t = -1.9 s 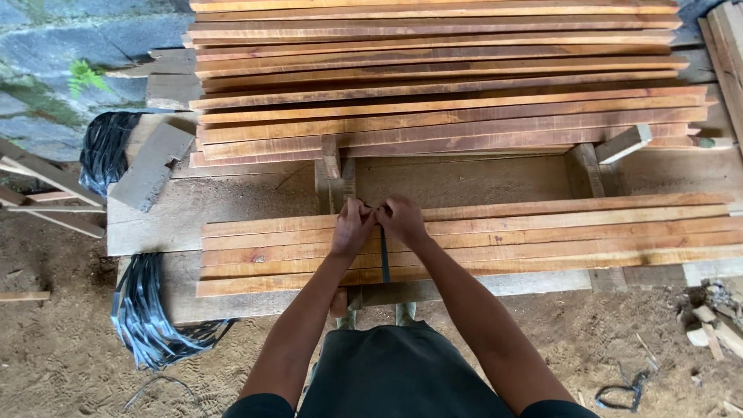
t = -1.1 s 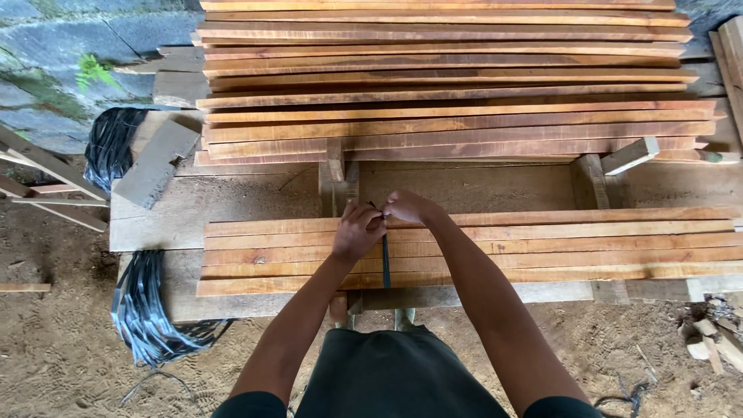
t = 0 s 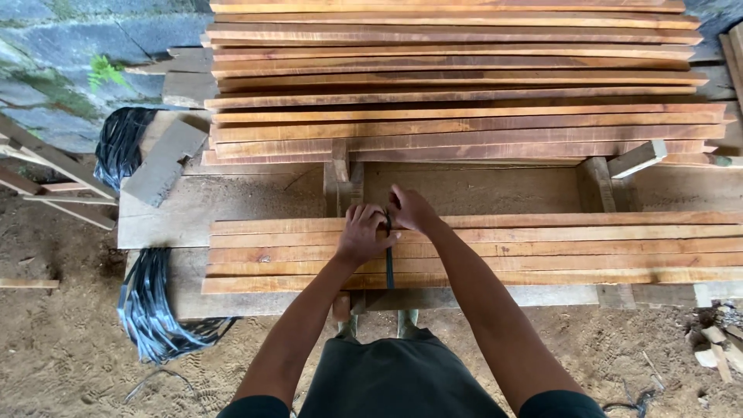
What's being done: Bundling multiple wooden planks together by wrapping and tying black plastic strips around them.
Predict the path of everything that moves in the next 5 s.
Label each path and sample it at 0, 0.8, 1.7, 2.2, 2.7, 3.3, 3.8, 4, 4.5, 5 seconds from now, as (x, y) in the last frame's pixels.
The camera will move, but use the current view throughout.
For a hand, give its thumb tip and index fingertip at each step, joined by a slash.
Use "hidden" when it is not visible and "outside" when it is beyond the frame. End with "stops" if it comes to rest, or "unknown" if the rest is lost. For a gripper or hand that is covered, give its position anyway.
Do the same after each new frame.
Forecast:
bundle of orange wooden planks: (492, 250) (492, 250) (490, 256) (481, 254) (485, 258) (473, 257) (494, 256) stops
black plastic strip: (389, 244) (387, 245) (386, 248) (385, 249) (385, 252) (380, 255) (401, 260) stops
left hand: (393, 228)/(382, 226) (382, 217)/(377, 228) (357, 220)/(353, 222) (303, 214)/(296, 225) (297, 212)/(295, 216) (300, 271)/(286, 243) (284, 303)/(287, 273) (268, 307)/(276, 279) (243, 311)/(248, 308) (148, 288)/(142, 285)
right hand: (388, 206)/(392, 204) (383, 201)/(382, 191) (409, 200)/(421, 213) (400, 212)/(419, 235) (415, 210)/(422, 214) (403, 247)/(420, 224) (362, 247)/(370, 248) (313, 275)/(340, 269) (314, 277)/(341, 267) (306, 277)/(330, 268)

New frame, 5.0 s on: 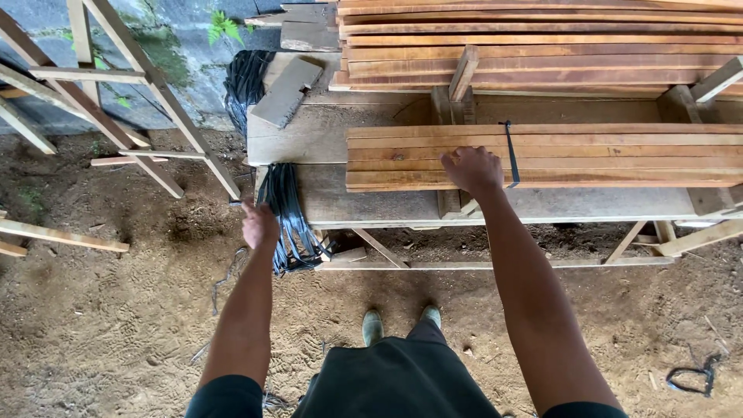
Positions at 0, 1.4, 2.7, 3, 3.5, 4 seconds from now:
black plastic strip: hidden (462, 181) (582, 147) (567, 119) (603, 103) (693, 109)
left hand: (263, 203)/(255, 203) (465, 223)/(462, 218) (538, 133)/(545, 132) (497, 102)/(505, 100) (529, 88)/(532, 88) (677, 106)/(670, 101)
right hand: (443, 155)/(454, 158) (468, 205)/(466, 195) (640, 168)/(634, 169) (654, 145)/(649, 148) (707, 123)/(702, 126) outside

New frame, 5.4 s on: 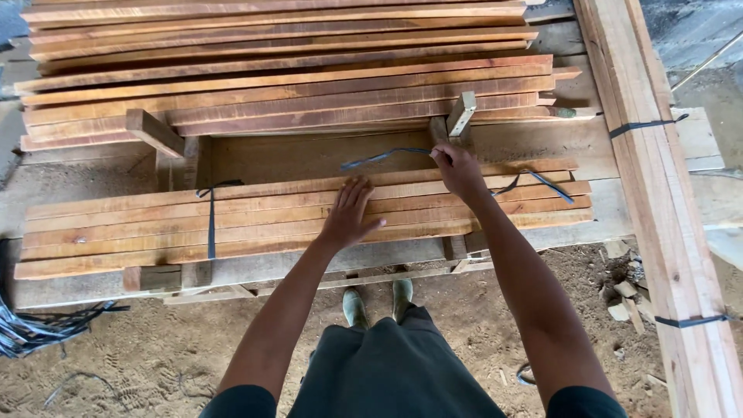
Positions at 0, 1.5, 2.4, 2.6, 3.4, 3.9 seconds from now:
black plastic strip: (447, 157) (475, 166) (472, 167) (471, 170) (426, 187) (424, 201)
left hand: (385, 222)/(372, 188) (405, 250)/(411, 237) (396, 241)/(393, 236) (390, 243)/(388, 239) (406, 257)/(408, 244) (404, 292)/(415, 284)
right hand: (436, 152)/(432, 152) (415, 166)/(409, 165) (415, 164)/(417, 168) (422, 163)/(424, 166) (427, 217)/(431, 191) (428, 217)/(427, 201)

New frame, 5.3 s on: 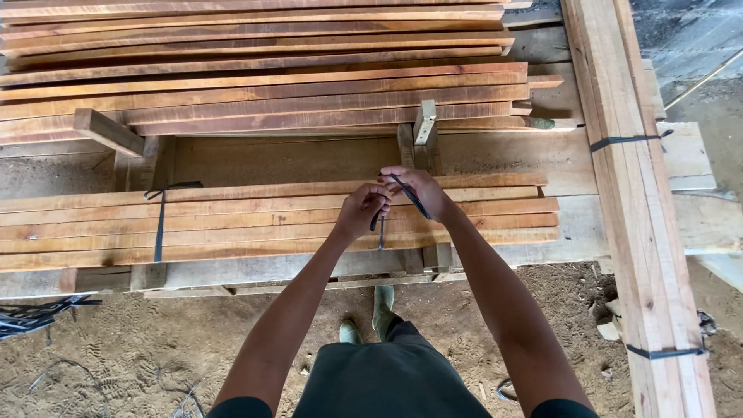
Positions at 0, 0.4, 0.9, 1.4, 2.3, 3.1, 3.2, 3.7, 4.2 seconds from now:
black plastic strip: (383, 218) (377, 214) (377, 212) (379, 212) (378, 214) (373, 215) stops
left hand: (383, 199)/(387, 192) (369, 191)/(375, 175) (371, 185)/(374, 181) (375, 180)/(370, 183) (387, 192)/(379, 186) (385, 189)/(376, 194) (387, 192)/(377, 196) (380, 188)/(377, 206) (385, 179)/(377, 175)
right hand: (398, 175)/(382, 171) (407, 188)/(387, 169) (394, 179)/(388, 171) (390, 175)/(388, 171) (385, 183)/(383, 184) (393, 182)/(390, 180) (393, 182)/(391, 180) (390, 182)/(390, 179) (384, 182)/(382, 172)

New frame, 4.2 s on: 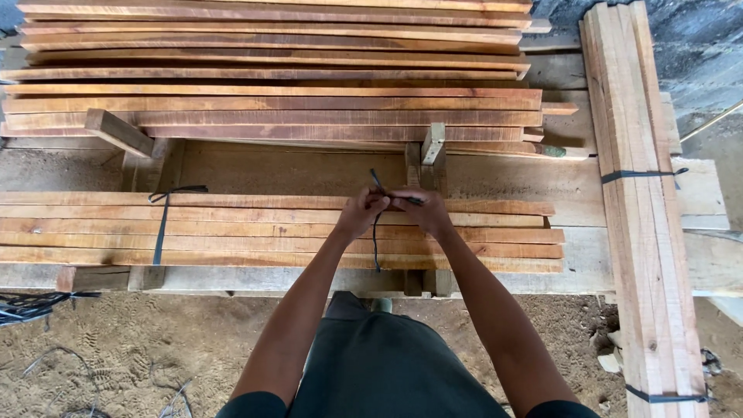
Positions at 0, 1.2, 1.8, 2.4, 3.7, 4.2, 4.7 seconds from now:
black plastic strip: (375, 230) (389, 225) (388, 232) (385, 231) (391, 222) (397, 216) (392, 228)
left hand: (393, 197)/(385, 192) (395, 206)/(386, 218) (387, 202)/(370, 222) (389, 211)/(389, 204) (378, 174)/(391, 181) (387, 179)/(392, 184) (389, 197)/(389, 220)
right hand: (392, 201)/(390, 191) (403, 170)/(405, 175) (377, 192)/(379, 186) (385, 188)/(385, 186) (400, 167)/(396, 180) (410, 149)/(401, 159) (413, 152)/(412, 159)

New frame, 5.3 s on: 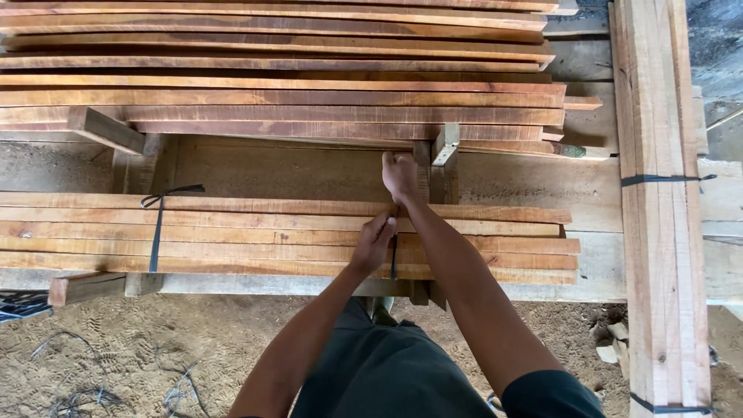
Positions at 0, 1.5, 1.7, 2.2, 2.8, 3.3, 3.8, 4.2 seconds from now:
left hand: (388, 216)/(397, 234) (386, 207)/(385, 228) (388, 209)/(389, 231) (388, 208)/(390, 228) (380, 208)/(377, 230) (383, 209)/(382, 230) (379, 203)/(376, 222) (381, 199)/(387, 221)
right hand: (388, 158)/(392, 172) (407, 161)/(415, 175) (405, 158)/(421, 168) (378, 173)/(383, 183) (382, 166)/(385, 182) (372, 173)/(380, 186) (381, 161)/(384, 179) (374, 168)/(378, 182)

